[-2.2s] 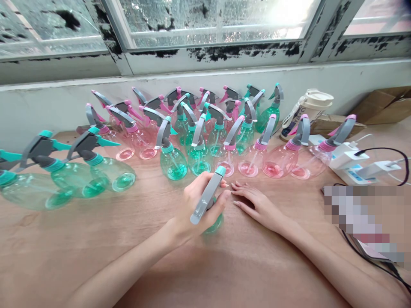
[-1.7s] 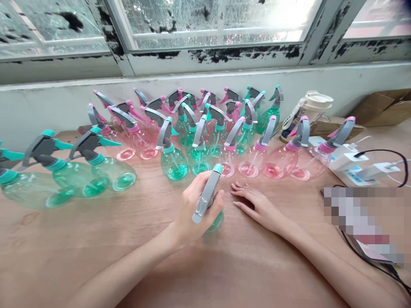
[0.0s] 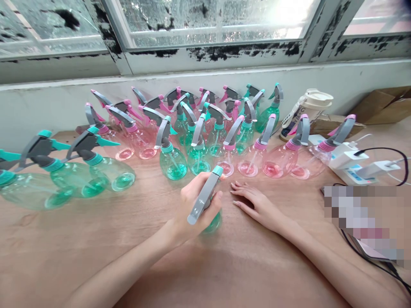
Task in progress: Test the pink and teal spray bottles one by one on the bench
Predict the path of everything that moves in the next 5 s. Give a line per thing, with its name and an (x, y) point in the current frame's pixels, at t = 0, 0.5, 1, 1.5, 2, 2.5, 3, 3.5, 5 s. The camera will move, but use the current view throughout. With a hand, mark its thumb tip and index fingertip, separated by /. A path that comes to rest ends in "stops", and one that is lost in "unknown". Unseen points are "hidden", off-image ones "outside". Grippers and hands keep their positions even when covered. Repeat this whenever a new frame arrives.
left hand: (220, 192)/(224, 186) (218, 192)/(223, 176) (217, 194)/(222, 179) (221, 193)/(221, 190) (219, 194)/(223, 180) (218, 195)/(222, 178) (219, 194)/(225, 182) (219, 191)/(223, 189) (217, 195)/(223, 179)

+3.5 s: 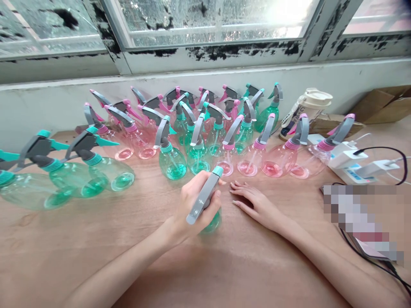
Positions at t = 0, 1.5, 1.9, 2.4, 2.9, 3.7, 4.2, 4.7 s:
teal spray bottle: (208, 208) (209, 207) (207, 208) (209, 207) (208, 206) (138, 174) (140, 166) (140, 164)
left hand: (218, 191)/(222, 189) (216, 195)/(222, 179) (216, 193)/(219, 194) (217, 193)/(221, 179) (216, 198)/(212, 184) (134, 161)/(131, 161) (135, 164)/(117, 158) (181, 169)/(178, 157)

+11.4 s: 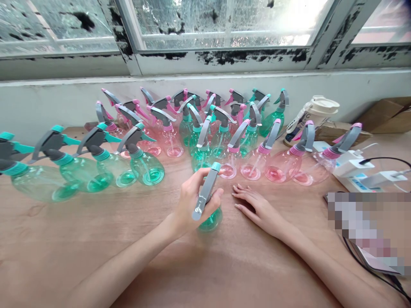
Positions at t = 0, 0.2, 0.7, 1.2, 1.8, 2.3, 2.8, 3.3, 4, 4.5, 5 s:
teal spray bottle: (208, 204) (208, 204) (207, 206) (208, 205) (208, 205) (207, 205) (209, 204) (207, 205) (189, 210) (175, 174) (179, 160)
left hand: (219, 190)/(220, 177) (219, 190)/(220, 177) (220, 189)/(219, 190) (219, 191)/(218, 178) (219, 192)/(219, 178) (219, 189)/(219, 187) (222, 196)/(218, 175) (215, 206)/(213, 198) (191, 220)/(193, 205) (180, 170)/(175, 167) (181, 155)/(176, 147)
right hand: (238, 207)/(231, 197) (238, 207)/(231, 197) (238, 207)/(231, 197) (238, 207)/(231, 197) (238, 207)/(231, 197) (238, 207)/(232, 197) (238, 207)/(231, 197) (227, 227)/(227, 196) (176, 258)/(176, 205) (180, 199)/(186, 176) (202, 176)/(208, 165)

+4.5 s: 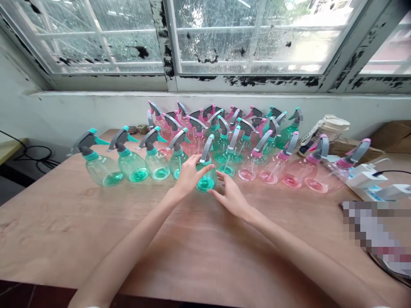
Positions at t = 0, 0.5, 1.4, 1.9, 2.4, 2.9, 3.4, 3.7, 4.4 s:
teal spray bottle: (205, 169) (207, 159) stops
teal spray bottle: (228, 157) (228, 157) (227, 160) (232, 181) (244, 206) (240, 196) (243, 200) stops
left hand: (213, 165)/(208, 163) (213, 154)/(208, 147) (210, 189)/(213, 183) (226, 191)/(221, 179) (257, 197)/(260, 176) (247, 188)/(259, 172) (252, 190)/(260, 179) (253, 188)/(257, 188) (253, 195)/(264, 176)
right hand: (210, 190)/(215, 171) (231, 172)/(235, 164) (222, 161)/(232, 152) (227, 185)/(238, 174) (253, 230)/(244, 202) (252, 204)/(246, 192) stops

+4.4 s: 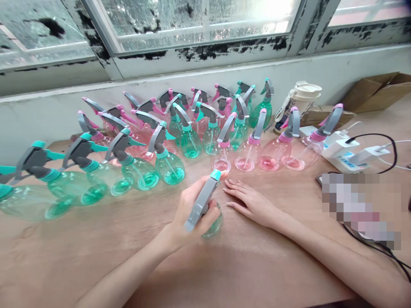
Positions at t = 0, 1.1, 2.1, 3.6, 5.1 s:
left hand: (216, 205)/(226, 179) (214, 203)/(221, 198) (216, 202)/(225, 179) (216, 199)/(219, 176) (217, 193)/(222, 184)

